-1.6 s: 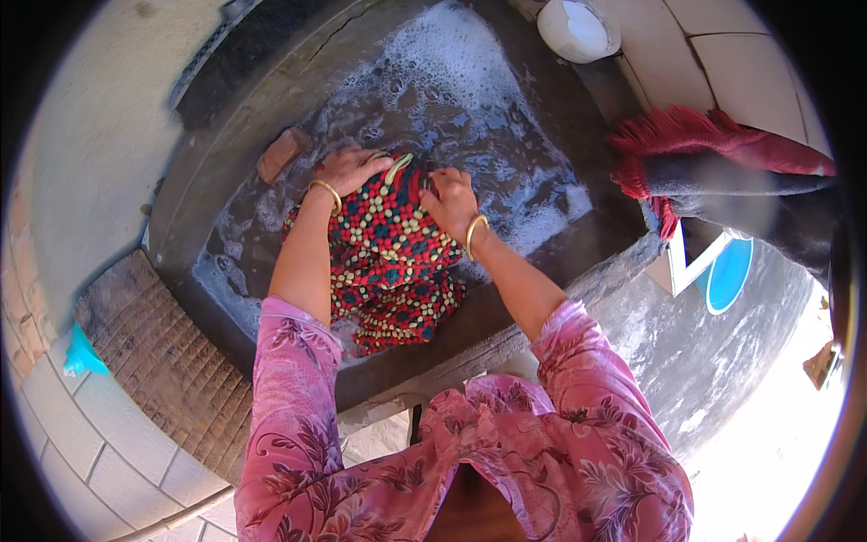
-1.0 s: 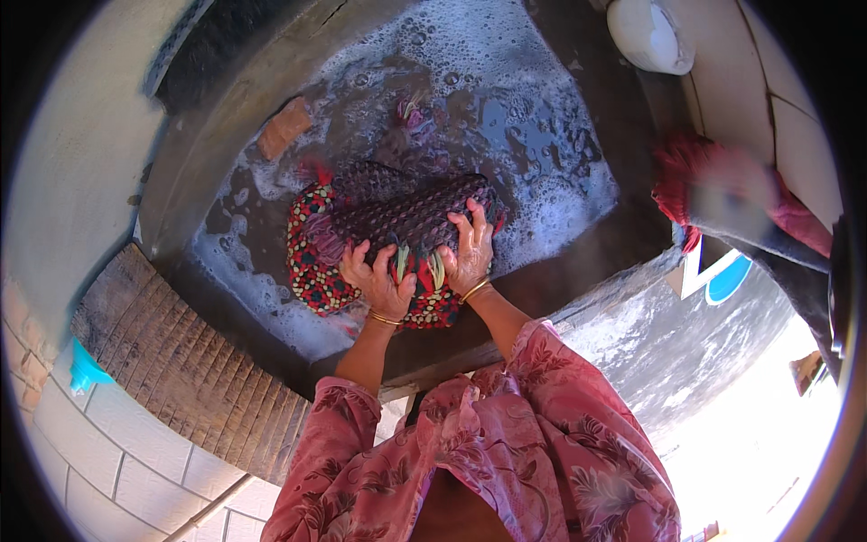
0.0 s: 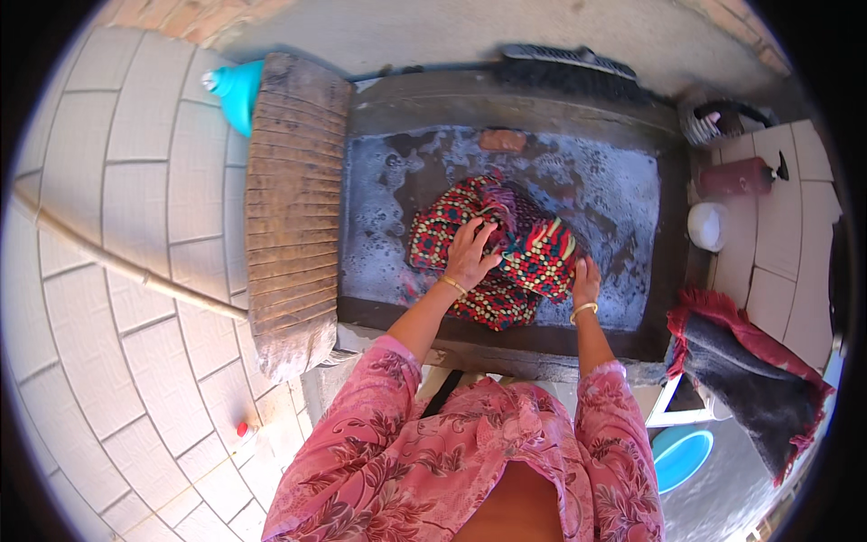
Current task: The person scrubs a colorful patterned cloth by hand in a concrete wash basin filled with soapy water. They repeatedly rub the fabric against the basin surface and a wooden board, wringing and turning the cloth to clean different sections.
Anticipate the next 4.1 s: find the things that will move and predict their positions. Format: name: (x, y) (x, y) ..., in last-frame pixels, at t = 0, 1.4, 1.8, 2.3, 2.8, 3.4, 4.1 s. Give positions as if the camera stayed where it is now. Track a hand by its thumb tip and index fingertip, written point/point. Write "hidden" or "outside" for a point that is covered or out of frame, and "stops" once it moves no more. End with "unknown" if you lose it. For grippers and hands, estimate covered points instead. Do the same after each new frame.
red, green and yellow patterned cloth: (494, 248) (506, 245) (545, 214) (545, 214) (536, 223) (538, 221) (597, 269)
ridged wooden washboard: (294, 217) (376, 256) (436, 262) (430, 259) (429, 251) (411, 234) (411, 234)
left hand: (494, 261)/(488, 228) (346, 282)/(349, 259) (401, 296)/(403, 274) (383, 274)/(389, 258) (385, 261)/(382, 251) (538, 273)/(509, 240) (597, 341)/(596, 298)
right hand: (576, 260)/(583, 256) (502, 315)/(502, 302) (477, 289)/(483, 282) (474, 279)/(484, 291) (553, 261)/(563, 260) (553, 248)/(561, 256) (648, 287)/(650, 285)

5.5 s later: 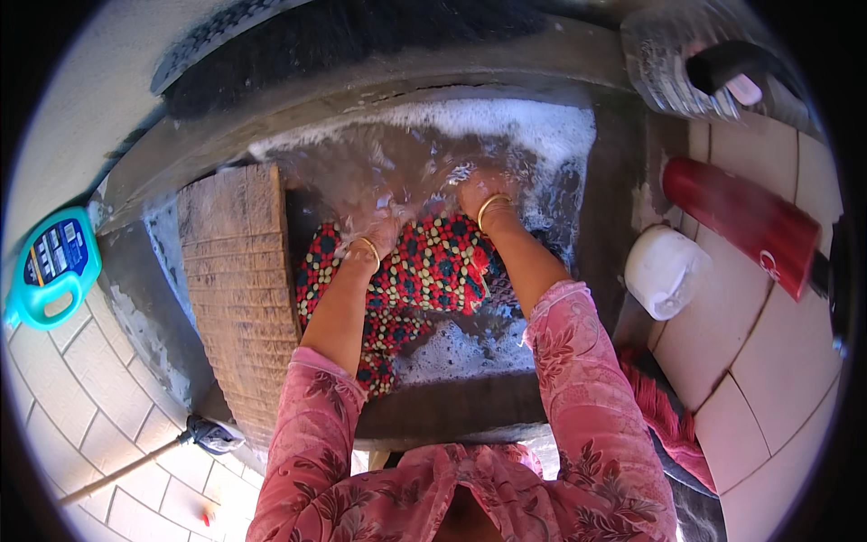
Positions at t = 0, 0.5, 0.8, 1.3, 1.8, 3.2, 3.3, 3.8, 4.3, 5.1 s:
red, green and yellow patterned cloth: (406, 271) (414, 273) (412, 284) (430, 264) (425, 291) (418, 292) (410, 307) (350, 430) (287, 333) (274, 365)
ridged wooden washboard: (240, 298) (240, 298) (240, 298) (240, 298) (240, 298) (240, 298) (240, 298) (240, 298) (240, 298) (275, 326)
left hand: (416, 209)/(394, 183) (428, 205)/(399, 156) (466, 291)/(438, 263) (449, 183)/(437, 173) (475, 307)/(450, 260) (450, 300)/(441, 273) (441, 320)/(431, 299) (321, 428)/(268, 412) (210, 343)/(205, 321) (223, 335)/(236, 336)
right hand: (449, 184)/(464, 175) (445, 229)/(471, 211) (465, 278)/(490, 245) (477, 173)/(481, 175) (484, 297)/(494, 285) (503, 321)/(527, 289) (497, 356)/(522, 321) (386, 522)/(385, 525) (224, 388)/(223, 371) (291, 220)/(316, 202)

